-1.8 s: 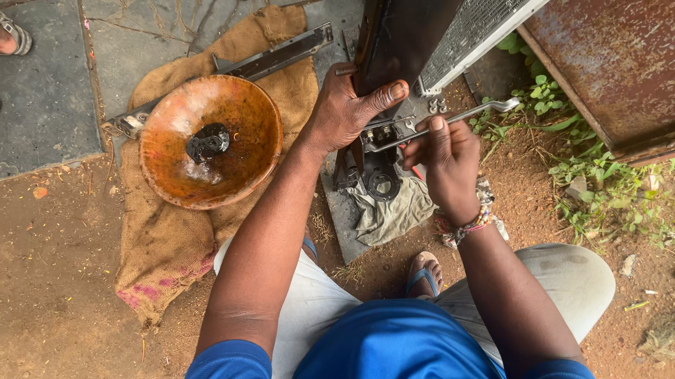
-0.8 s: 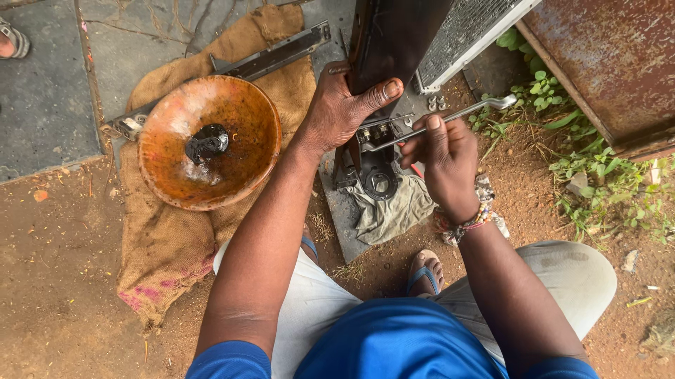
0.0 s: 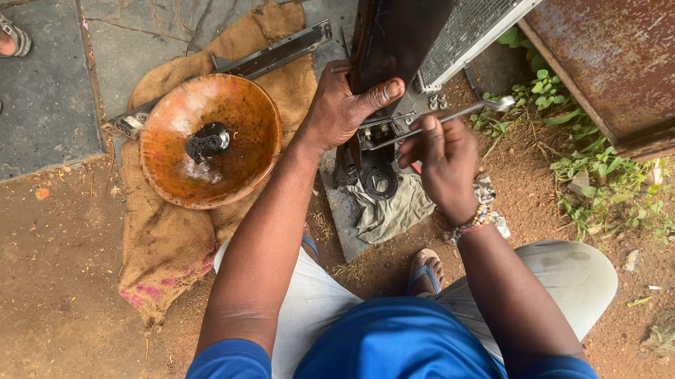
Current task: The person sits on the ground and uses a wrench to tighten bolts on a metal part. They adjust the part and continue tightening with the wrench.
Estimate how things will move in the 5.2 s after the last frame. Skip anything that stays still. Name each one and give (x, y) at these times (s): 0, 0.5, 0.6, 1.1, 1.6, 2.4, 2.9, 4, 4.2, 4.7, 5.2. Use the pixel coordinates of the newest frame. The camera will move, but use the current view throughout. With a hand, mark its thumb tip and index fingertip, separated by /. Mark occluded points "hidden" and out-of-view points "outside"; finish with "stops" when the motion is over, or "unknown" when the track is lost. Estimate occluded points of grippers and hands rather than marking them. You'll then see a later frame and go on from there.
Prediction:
left hand: (399, 91)/(390, 100) (397, 90)/(393, 91) (397, 89)/(390, 89) (401, 93)/(396, 91) (402, 94)/(395, 92) (403, 96)/(396, 98) (404, 99)/(397, 97) (405, 104)/(399, 101) (408, 102)/(398, 97) (409, 100)/(403, 96) (409, 104)/(404, 95)
right hand: (428, 119)/(413, 130) (437, 116)/(418, 125) (435, 119)/(417, 129) (431, 117)/(414, 126) (410, 126)/(404, 133) (409, 127)/(405, 136) (433, 126)/(417, 134) (435, 121)/(417, 132) (439, 124)/(421, 132) (409, 126)/(403, 132) (439, 119)/(454, 119)

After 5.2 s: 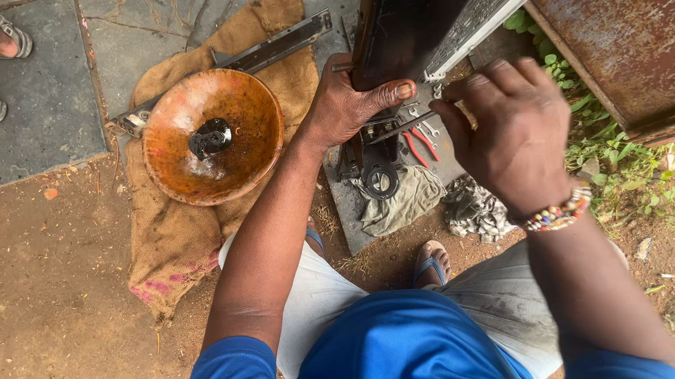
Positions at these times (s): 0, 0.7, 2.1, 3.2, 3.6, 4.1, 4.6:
silver ring wrench: (441, 108) (447, 122) (426, 118) (425, 114) (428, 118) (429, 128) (438, 129)
long black metal frame with ring bracket: (390, 63) (389, 61) (387, 57) (380, 53) (386, 53) (385, 43) (408, 57)
left hand: (412, 94)/(406, 84) (406, 91)/(401, 82) (415, 63)/(400, 41) (406, 58)/(391, 41) (422, 70)/(390, 53) (415, 62)/(398, 41) (442, 0)/outside
right hand: (443, 108)/(459, 107) (410, 135)/(434, 125) (409, 136)/(406, 127) (414, 135)/(407, 132) (420, 132)/(406, 127) (411, 139)/(429, 136) (414, 144)/(433, 134)

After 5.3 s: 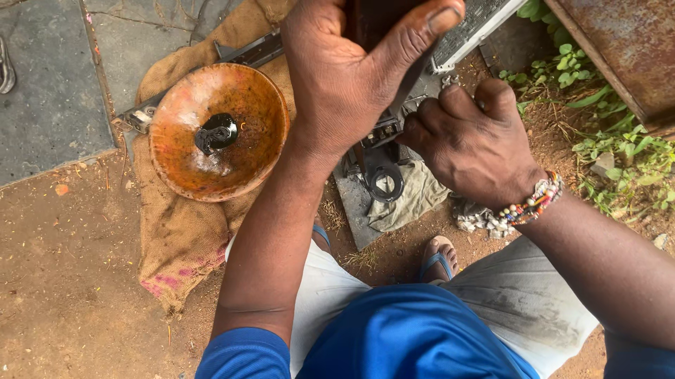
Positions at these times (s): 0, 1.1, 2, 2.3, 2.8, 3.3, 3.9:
silver ring wrench: (424, 126) (456, 145) (430, 133) (423, 130) (411, 121) (416, 134) (429, 128)
long black metal frame with ring bracket: (382, 58) (408, 40) (367, 44) (374, 54) (373, 51) (381, 40) (390, 48)
left hand: (450, 16)/(432, 2) (464, 56)/outside (430, 16)/outside (426, 15)/outside (428, 14)/outside (444, 18)/outside (427, 16)/outside
right hand: (416, 136)/(412, 131) (433, 143)/(416, 123) (415, 150)/(440, 135) (401, 150)/(410, 136) (407, 140)/(398, 133) (399, 147)/(406, 133) (402, 146)/(429, 137)

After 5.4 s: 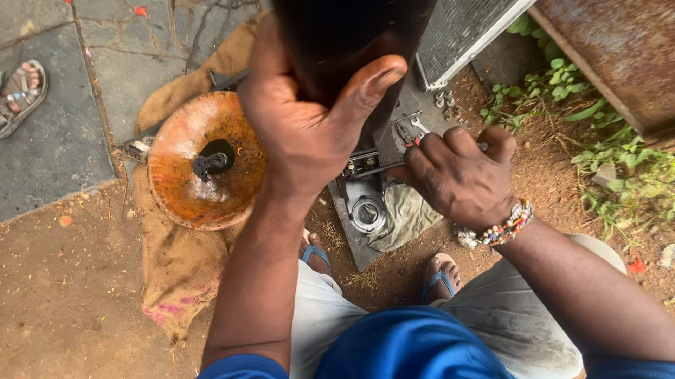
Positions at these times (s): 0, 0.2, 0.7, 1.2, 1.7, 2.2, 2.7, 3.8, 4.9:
silver ring wrench: (420, 160) (421, 162) (418, 158) (409, 150) (422, 157) (404, 153) (418, 169) (419, 160) (420, 160)
long black metal frame with ring bracket: (356, 79) (358, 66) (347, 81) (347, 88) (350, 88) (361, 86) (373, 75) (362, 125) (361, 119)
left hand: (397, 71)/(349, 14) (388, 84)/(335, 26) (383, 60)/(338, 21) (383, 54)/(342, 9) (390, 52)/(339, 13) (408, 70)/(354, 15) (427, 74)/(358, 35) (419, 66)/(384, 97) (407, 78)/(374, 64)
right hand: (393, 175)/(420, 163) (393, 170)/(421, 158) (393, 174)/(416, 164) (385, 170)/(405, 154) (391, 167)/(413, 154) (387, 170)/(393, 156) (398, 177)/(407, 161) (415, 180)/(404, 165) (423, 175)/(415, 168)

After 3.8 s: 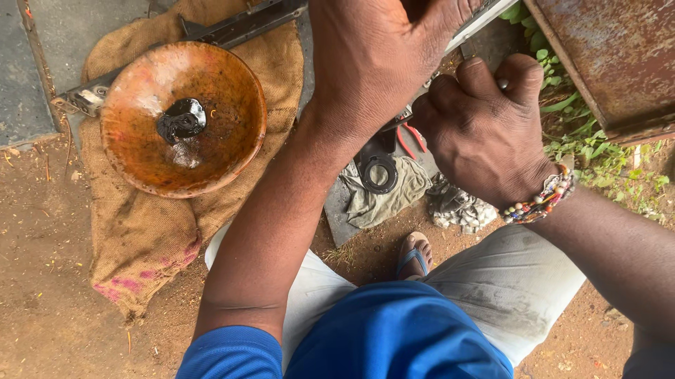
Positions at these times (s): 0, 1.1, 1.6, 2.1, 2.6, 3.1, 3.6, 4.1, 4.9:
silver ring wrench: (438, 107) (436, 111) (405, 111) (424, 120) (427, 122) (434, 110) (462, 108) (455, 114) (443, 133)
long black metal frame with ring bracket: (406, 42) (407, 34) (397, 31) (428, 36) (428, 33) (439, 33) (449, 54) (445, 54) (457, 49)
left hand: outside/(433, 11) outside outside (475, 9)/outside (492, 16)/outside (466, 36)/outside (487, 72)/outside (482, 62)/outside (490, 56)/outside
right hand: (431, 128)/(421, 112) (437, 126)/(429, 120) (413, 130)/(407, 102) (431, 136)/(408, 117) (428, 116)/(403, 113) (455, 104)/(446, 89) (446, 133)/(453, 113) (470, 127)/(454, 115) (455, 123)/(452, 114)

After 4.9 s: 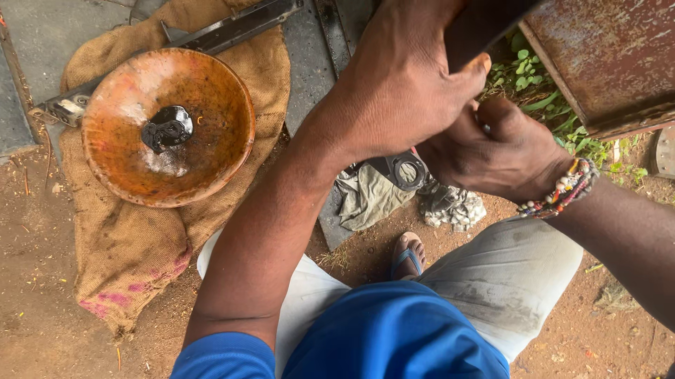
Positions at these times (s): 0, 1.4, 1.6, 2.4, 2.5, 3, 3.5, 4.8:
silver ring wrench: (438, 137) (436, 131) (433, 135) (447, 124) (447, 119) (446, 132) (459, 122) (432, 134)
long black metal frame with ring bracket: (454, 55) (447, 53) (445, 55) (441, 65) (443, 59) (425, 70) (403, 68) hidden
left hand: (486, 61)/outside (475, 51)/outside (477, 56)/outside (483, 77)/outside (469, 73)/(467, 2) (477, 82)/(460, 40) (456, 81)/(443, 41) unknown
right hand: (449, 127)/(446, 118) (437, 120)/(440, 119) (440, 120)/(442, 118) (455, 138)/(458, 125) (462, 135)/(454, 127) (447, 147)/(429, 123) (458, 153)/(477, 128) (420, 149)/(441, 144)

